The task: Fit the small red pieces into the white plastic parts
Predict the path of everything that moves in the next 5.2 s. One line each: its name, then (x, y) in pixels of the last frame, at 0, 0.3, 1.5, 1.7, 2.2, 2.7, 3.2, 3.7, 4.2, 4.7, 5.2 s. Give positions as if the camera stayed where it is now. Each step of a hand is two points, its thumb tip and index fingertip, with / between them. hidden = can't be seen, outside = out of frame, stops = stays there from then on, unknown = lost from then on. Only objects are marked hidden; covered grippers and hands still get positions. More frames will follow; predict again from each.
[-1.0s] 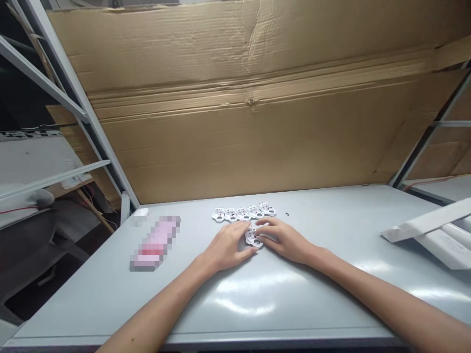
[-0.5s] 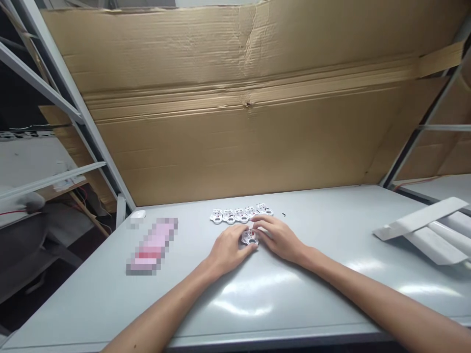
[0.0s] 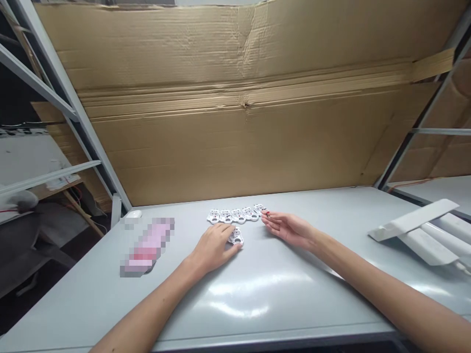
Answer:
white plastic part: (236, 236) (235, 238) (202, 218) stops
white plastic part: (213, 216) (213, 216) (213, 216) (213, 216) (214, 215) (219, 228) (244, 241) (250, 242) (238, 238) (238, 239) (217, 231)
small red and black piece: (259, 221) (264, 214) hidden hidden (294, 223) stops
small red and black piece: hidden hidden hidden hidden hidden hidden hidden (252, 233) (272, 219) (284, 218) (288, 224)
left hand: (241, 245)/(239, 236) (239, 246)/(237, 236) (211, 233)/(207, 225) (216, 235)/(208, 223) (221, 231)/(221, 229) (221, 233)/(215, 231) (245, 248)/(243, 239) (252, 249)/(251, 240) (236, 244)/(236, 233) (239, 248)/(239, 231) (222, 238)/(221, 222)

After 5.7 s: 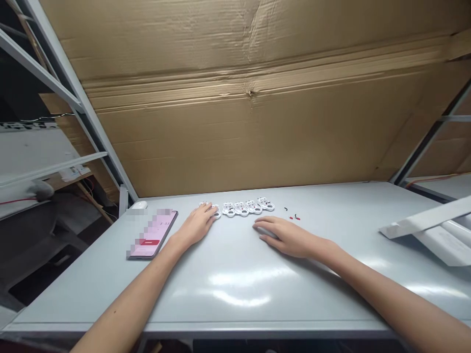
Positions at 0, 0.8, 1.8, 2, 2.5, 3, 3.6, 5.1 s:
white plastic part: (229, 210) (229, 210) (247, 232) (249, 233) (250, 232) (248, 232) (242, 227) (227, 209)
small red and black piece: hidden hidden hidden (251, 228) (255, 220) (282, 216) stops
left hand: (214, 216)/(218, 211) (220, 216)/(221, 208) (249, 239)/(249, 222) (253, 241)/(251, 223) (251, 240)/(251, 223) (244, 239)/(248, 222) (242, 239)/(245, 237) (236, 230)/(228, 211)
right hand: (262, 236)/(252, 234) (261, 236)/(252, 234) (255, 231)/(248, 229) (254, 231)/(252, 236) (261, 220)/(254, 223) (284, 214)/(282, 219) (259, 237)/(252, 233) (252, 237)/(245, 218)

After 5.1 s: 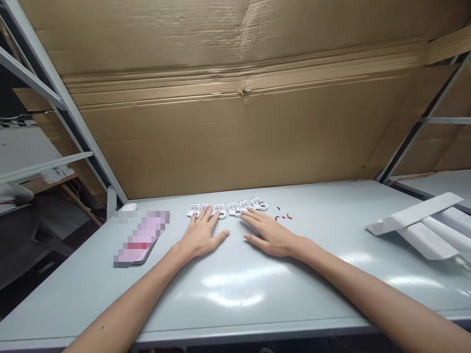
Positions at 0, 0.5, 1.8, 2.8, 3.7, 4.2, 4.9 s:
white plastic part: (234, 209) (234, 209) (243, 228) (244, 228) (242, 227) (234, 222) (233, 212)
small red and black piece: hidden hidden hidden (255, 205) (272, 213) (272, 214) (272, 217)
left hand: (229, 231)/(221, 213) (221, 225)/(216, 210) (239, 248)/(251, 238) (238, 250)/(248, 237) (237, 248)/(245, 235) (236, 242)/(241, 232) (236, 237)/(238, 220)
right hand: (245, 238)/(238, 219) (243, 241)/(234, 218) (248, 227)/(243, 228) (258, 208)/(253, 204) (272, 210)/(270, 214) (267, 215)/(262, 216) (252, 237)/(244, 232)

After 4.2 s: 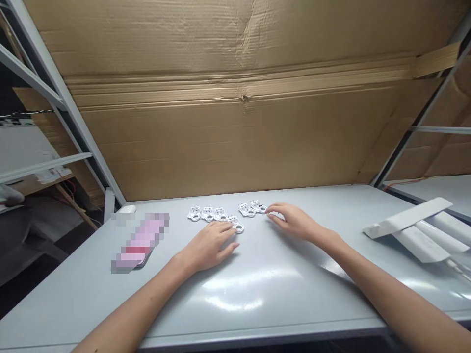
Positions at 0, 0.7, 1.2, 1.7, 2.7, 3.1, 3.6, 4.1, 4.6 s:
white plastic part: (235, 225) (234, 215) stops
white plastic part: (247, 210) (247, 210) (245, 208) (246, 220) (238, 235) (243, 236) (246, 237) (242, 236) (242, 235)
small red and black piece: hidden hidden hidden hidden hidden hidden (247, 229) (258, 213) (259, 213)
left hand: (237, 245)/(241, 235) (237, 239)/(238, 223) (236, 238)/(236, 222) (232, 243)/(235, 240) (231, 241)/(238, 230) (236, 249)/(245, 242) stops
right hand: (267, 218)/(262, 219) (252, 240)/(245, 235) (249, 239)/(243, 215) (251, 237)/(241, 228) (247, 241)/(238, 228) (249, 235)/(242, 237) (251, 229)/(245, 233) (260, 215)/(254, 208) (258, 213)/(257, 212)

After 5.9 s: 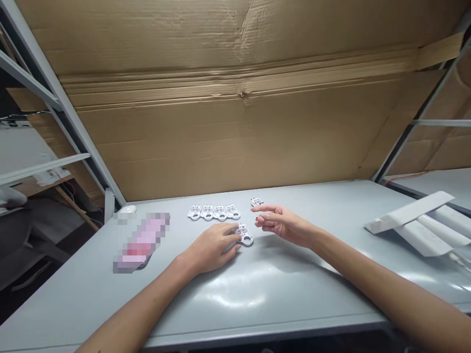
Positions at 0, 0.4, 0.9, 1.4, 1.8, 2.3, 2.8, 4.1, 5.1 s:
white plastic part: (245, 234) (245, 234) (245, 235) (245, 234) (244, 235) (250, 220) (248, 212) (245, 209) (245, 209)
white plastic part: (257, 202) (257, 202) (257, 202) (257, 202) (257, 202) (257, 202) (257, 202) (260, 207) (239, 236)
small red and black piece: (258, 218) (266, 219) (278, 212) (279, 212) hidden hidden hidden hidden hidden
left hand: (237, 246)/(245, 244) (237, 247)/(244, 243) (238, 247)/(244, 243) (238, 247)/(244, 243) (234, 242)/(241, 236) (216, 225)/(208, 209) (216, 231)/(207, 217) (228, 236)/(225, 220) (225, 236)/(228, 220)
right hand: (261, 216)/(252, 211) (267, 220)/(257, 212) (280, 213)/(271, 209) (281, 213)/(272, 206) (261, 227)/(251, 221) (257, 227)/(248, 225) (247, 237)/(243, 220) (266, 211)/(262, 217) (240, 242)/(232, 231)

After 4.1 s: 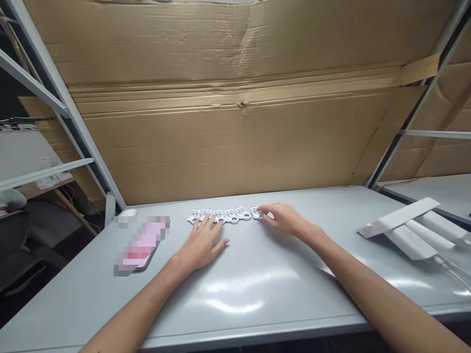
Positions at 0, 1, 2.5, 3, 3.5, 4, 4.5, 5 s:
white plastic part: (257, 212) (236, 239) (236, 240) (236, 239) (237, 239) (237, 239) (237, 239) (251, 221)
small red and black piece: hidden (239, 238) (249, 213) (251, 213) (257, 205) (277, 215) hidden hidden
left hand: (226, 240)/(224, 224) (224, 239)/(227, 224) (237, 247)/(236, 233) (236, 245)/(235, 232) (237, 246)/(235, 232) (236, 247)/(234, 232) (236, 244)/(230, 224) (214, 224)/(206, 216)
right hand: (264, 215)/(259, 221) (238, 245)/(231, 235) (250, 213)/(246, 210) (249, 210)/(245, 213) (258, 202)/(254, 206) (280, 218)/(278, 222) (259, 222)/(251, 218) (254, 232)/(246, 213)

